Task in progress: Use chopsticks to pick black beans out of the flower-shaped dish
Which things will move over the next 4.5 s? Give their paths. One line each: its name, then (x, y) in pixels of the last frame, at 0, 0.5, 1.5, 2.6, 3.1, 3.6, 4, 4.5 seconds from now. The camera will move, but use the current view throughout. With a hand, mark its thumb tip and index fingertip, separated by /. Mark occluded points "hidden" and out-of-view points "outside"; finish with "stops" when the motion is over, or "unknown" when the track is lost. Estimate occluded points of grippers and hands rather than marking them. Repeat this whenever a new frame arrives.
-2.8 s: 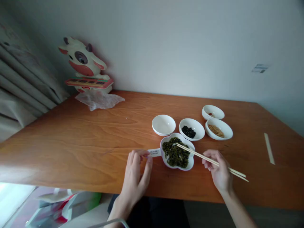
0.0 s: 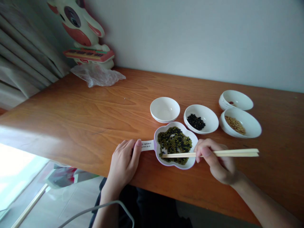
pair of wooden chopsticks: (210, 154) (220, 153) (222, 150) (235, 153) (232, 147) (232, 144) (237, 147) (231, 149)
left hand: (141, 143)/(137, 155) (139, 145)/(136, 157) (142, 145)/(146, 141) (146, 145)/(140, 154) stops
right hand: (201, 151)/(199, 159) (222, 142)/(205, 155) (221, 137)/(205, 152) (260, 144)/(215, 151) (250, 132)/(212, 146) (258, 128)/(215, 145) (260, 127)/(223, 153) (251, 130)/(217, 155)

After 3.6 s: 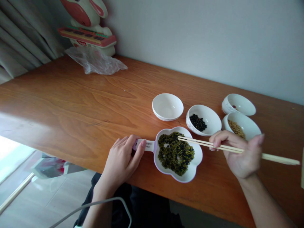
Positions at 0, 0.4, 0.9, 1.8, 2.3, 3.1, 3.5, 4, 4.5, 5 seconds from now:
pair of wooden chopsticks: (237, 150) (242, 153) (236, 155) (233, 154) (263, 141) (229, 141) (221, 142) (229, 138) (237, 136) (239, 138)
right hand: (268, 136)/(218, 149) (271, 135)/(225, 158) (260, 138)/(220, 159) (254, 136)/(218, 159) outside/(259, 141) (254, 120)/(231, 143) (225, 143)/(223, 145) (232, 137)/(228, 139) (250, 122)/(242, 140) (247, 124)/(240, 143)

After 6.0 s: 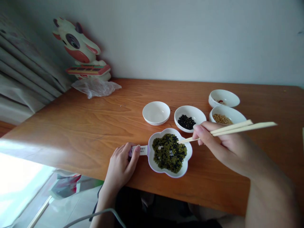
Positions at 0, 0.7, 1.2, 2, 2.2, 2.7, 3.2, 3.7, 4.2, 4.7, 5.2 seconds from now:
pair of wooden chopsticks: (223, 132) (217, 120) (211, 123) (199, 124) (198, 123) (199, 124) (200, 126) (206, 126) (211, 128) (211, 133) (208, 128)
left hand: (139, 148)/(136, 156) (138, 119)/(134, 128) (147, 103)/(150, 106) (143, 113)/(148, 105) (143, 114)/(147, 106) (135, 105)/(138, 113) (138, 155)/(136, 158) (139, 156)/(134, 159) (146, 150)/(145, 163) (151, 146)/(144, 162) (152, 144)/(139, 166)
right hand: (197, 135)/(199, 144) (197, 119)/(204, 134) (194, 122)/(198, 136) (189, 121)/(190, 134) (187, 122)/(188, 134) (187, 123)/(196, 136) (187, 126)/(191, 137) (190, 124)/(194, 136) (194, 126)/(200, 138) (187, 129)/(195, 144) (184, 120)/(188, 135)

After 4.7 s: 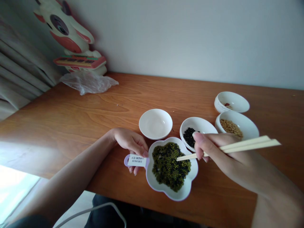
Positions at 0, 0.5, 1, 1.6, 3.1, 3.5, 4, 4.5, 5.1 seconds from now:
pair of wooden chopsticks: (226, 149) (225, 145) (225, 146) (230, 147) (228, 150) (222, 149) (217, 150) (219, 149) (226, 143)
left hand: (151, 157)/(143, 175) (153, 155)/(137, 182) (153, 155)/(140, 180) (152, 156)/(147, 177) (151, 156)/(147, 177) (152, 155)/(145, 178) stops
right hand: (196, 142)/(203, 159) (194, 133)/(197, 149) (194, 134)/(197, 148) (211, 130)/(204, 153) (203, 133)/(202, 155) (196, 133)/(199, 153) (194, 134)/(200, 152) (189, 135)/(204, 151) (194, 128)/(201, 148)

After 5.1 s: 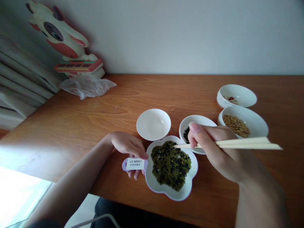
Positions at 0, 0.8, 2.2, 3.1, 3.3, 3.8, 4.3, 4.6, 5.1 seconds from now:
pair of wooden chopsticks: (225, 145) (224, 150) (241, 149) (217, 151) (230, 152) (224, 158) (207, 155) (192, 152) (192, 153)
right hand: (190, 130)/(199, 150) (225, 115)/(204, 152) (204, 123)/(199, 151) (179, 123)/(178, 157) (202, 123)/(193, 157) (199, 127)/(194, 158) (188, 129)/(180, 158) (175, 130)/(175, 160) (173, 129)/(172, 161)

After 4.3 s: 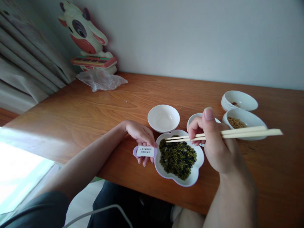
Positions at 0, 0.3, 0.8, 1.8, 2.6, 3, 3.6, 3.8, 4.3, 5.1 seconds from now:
pair of wooden chopsticks: (221, 135) (206, 134) (208, 134) (209, 146) (205, 144) (206, 145) (209, 145) (210, 146) (213, 146) (229, 147)
right hand: (207, 112)/(193, 142) (194, 114)/(188, 145) (192, 113)/(185, 145) (211, 123)/(193, 152) (196, 124)/(185, 150) (198, 125)/(186, 148) (199, 125)/(188, 150) (211, 123)/(190, 152) (203, 122)/(193, 152) (212, 122)/(197, 154)

